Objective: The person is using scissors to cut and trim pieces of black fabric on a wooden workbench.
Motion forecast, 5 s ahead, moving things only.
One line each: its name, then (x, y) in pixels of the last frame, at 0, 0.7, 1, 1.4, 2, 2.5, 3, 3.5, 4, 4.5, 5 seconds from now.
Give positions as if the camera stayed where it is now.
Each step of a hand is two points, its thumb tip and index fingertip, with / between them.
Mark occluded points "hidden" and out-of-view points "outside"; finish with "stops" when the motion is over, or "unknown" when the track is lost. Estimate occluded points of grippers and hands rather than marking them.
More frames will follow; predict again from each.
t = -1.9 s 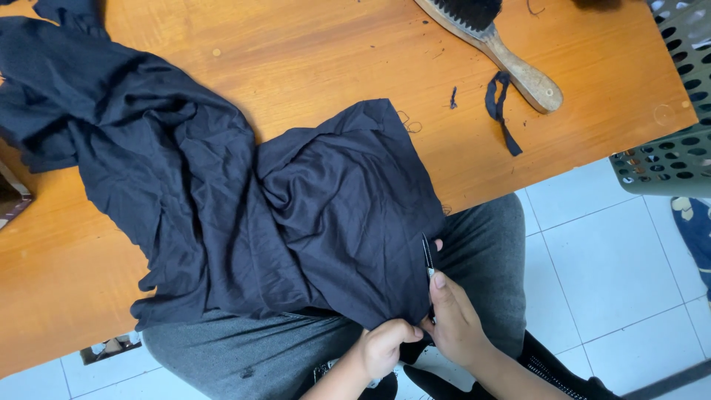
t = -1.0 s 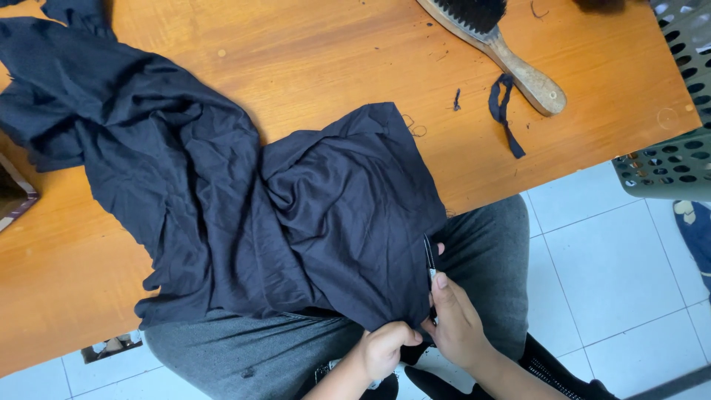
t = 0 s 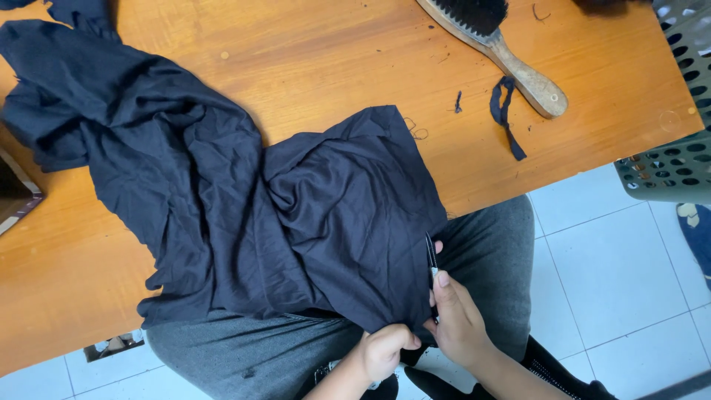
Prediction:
large black fabric piece: (240, 204) (244, 206) (241, 207) (246, 212) (177, 200) (93, 124) (177, 169) (178, 148) (174, 142) (150, 144) (102, 113)
black and white thread snips: (433, 270) (434, 267) (524, 247) (507, 252) (523, 184) (474, 116) (499, 208) (541, 219) (584, 215) (456, 143) outside
left hand: (416, 337)/(415, 347) (414, 337)/(415, 343) (398, 327)/(421, 254) (397, 310)/(418, 284) (266, 242)/(215, 193) unknown
right hand: (442, 274)/(434, 311) (443, 270)/(432, 304) (518, 250)/(497, 266) (458, 249)/(483, 268) (456, 198)/(491, 220) (419, 138)/(460, 156) (452, 223)/(489, 235) (493, 232)/(525, 244) (579, 215)/(527, 212) (416, 145)/(452, 164) outside

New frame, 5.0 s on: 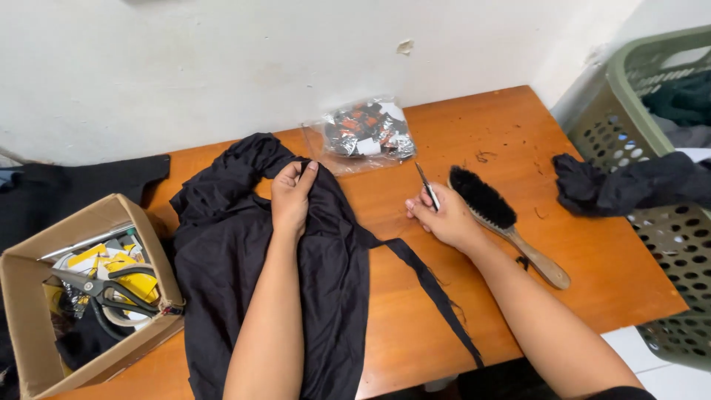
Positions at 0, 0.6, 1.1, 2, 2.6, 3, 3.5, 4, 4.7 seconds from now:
large black fabric piece: (253, 261) (256, 255) (263, 252) (275, 278) (282, 277) (282, 278) (280, 280) (283, 288) (308, 318)
black and white thread snips: (430, 191) (422, 223) (427, 223) (434, 219) (449, 203) (443, 204) (418, 237) (496, 382) (589, 393)
left hand: (311, 165)/(314, 170) (325, 168)/(324, 170) (315, 167)/(315, 169) (365, 197)/(367, 197) (400, 233)/(400, 227) (396, 228)/(400, 225) (358, 198)/(363, 192) (378, 224)/(372, 211) (453, 389)/(444, 331)
right hand: (409, 205)/(428, 206) (404, 238)/(421, 236) (408, 232)/(425, 238) (410, 235)/(434, 234) (416, 225)/(442, 220) (413, 227)/(440, 222) (399, 265)/(421, 250) (506, 366)/(495, 375) outside

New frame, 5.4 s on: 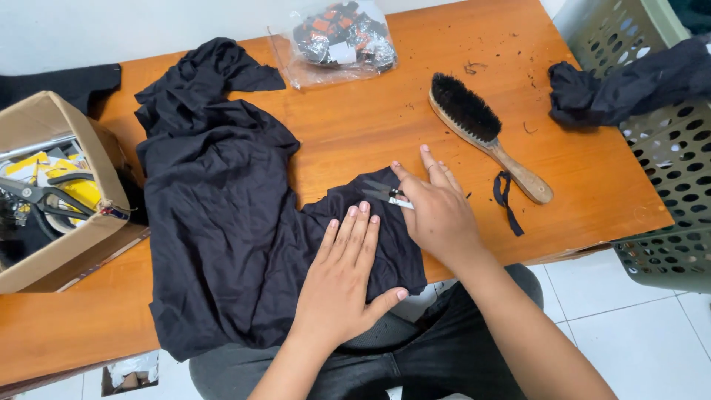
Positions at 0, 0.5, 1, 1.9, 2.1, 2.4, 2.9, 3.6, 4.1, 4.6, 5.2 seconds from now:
large black fabric piece: (253, 220) (238, 219) (240, 224) (262, 227) (263, 225) (268, 223) (269, 219) (270, 214) (272, 215) (273, 216) (278, 214)
black and white thread snips: (394, 197) (402, 203) (402, 202) (454, 320) (446, 320) (448, 323) (434, 314) (439, 310) (442, 318) stops
left hand: (408, 290)/(377, 217) (332, 293)/(288, 236) (275, 216)/(253, 184) (434, 236)/(437, 191) (425, 227)/(434, 189) (427, 272)/(443, 234) (416, 264)/(420, 205) (421, 273)/(420, 202) (404, 280)/(411, 274) (417, 286)/(415, 280) (424, 290)/(422, 284)
right hand: (408, 198)/(394, 167) (412, 204)/(395, 169) (404, 201)/(401, 193) (465, 311)/(432, 325) (452, 317)/(427, 325) (452, 323)/(429, 333) (440, 306)/(417, 333) (444, 297)/(423, 326) (449, 304)/(426, 333) (444, 311)/(421, 338) (443, 308)/(418, 335)

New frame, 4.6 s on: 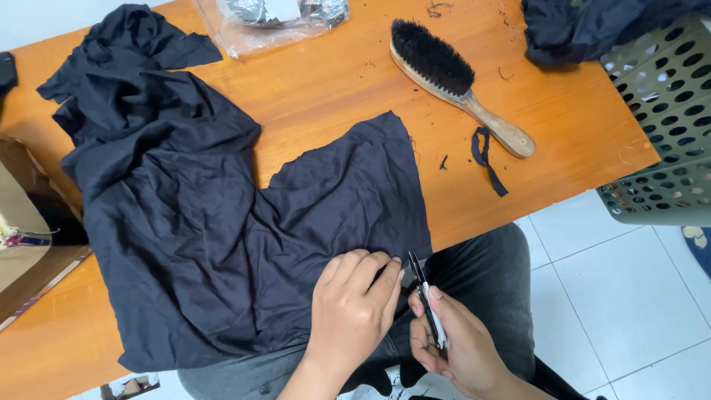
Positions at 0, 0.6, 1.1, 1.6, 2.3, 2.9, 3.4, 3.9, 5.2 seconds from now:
left hand: (400, 270)/(398, 263) (409, 274)/(406, 267) (400, 258)/(407, 230) (403, 250)/(394, 200) (403, 250)/(392, 199) (404, 250)/(391, 201) (402, 250)/(392, 200) (402, 250)/(392, 200) (403, 257)/(410, 258)

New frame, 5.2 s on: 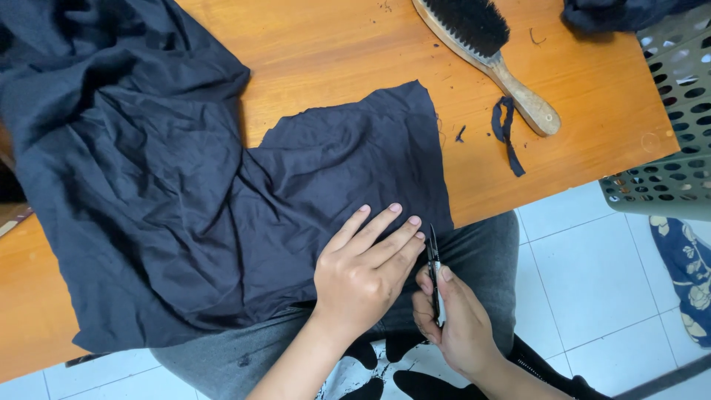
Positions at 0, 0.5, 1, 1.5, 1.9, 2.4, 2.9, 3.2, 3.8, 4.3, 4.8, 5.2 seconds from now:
left hand: (415, 239)/(421, 240) (417, 242)/(424, 240) (415, 242)/(423, 241) (415, 242)/(423, 243) (417, 252)/(425, 248) stops

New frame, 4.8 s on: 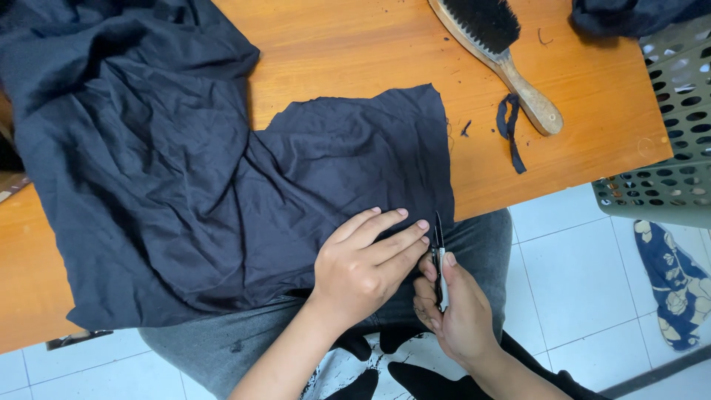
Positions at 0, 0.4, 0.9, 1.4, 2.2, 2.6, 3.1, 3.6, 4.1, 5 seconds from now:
left hand: (416, 244)/(425, 242) (418, 244)/(427, 242) (422, 246)/(429, 247) (422, 248)/(428, 249) (424, 253)/(429, 251) (425, 257)/(426, 257) (423, 258)/(425, 261) (428, 261)/(425, 262) (425, 263)/(427, 266) (423, 268)/(425, 273)

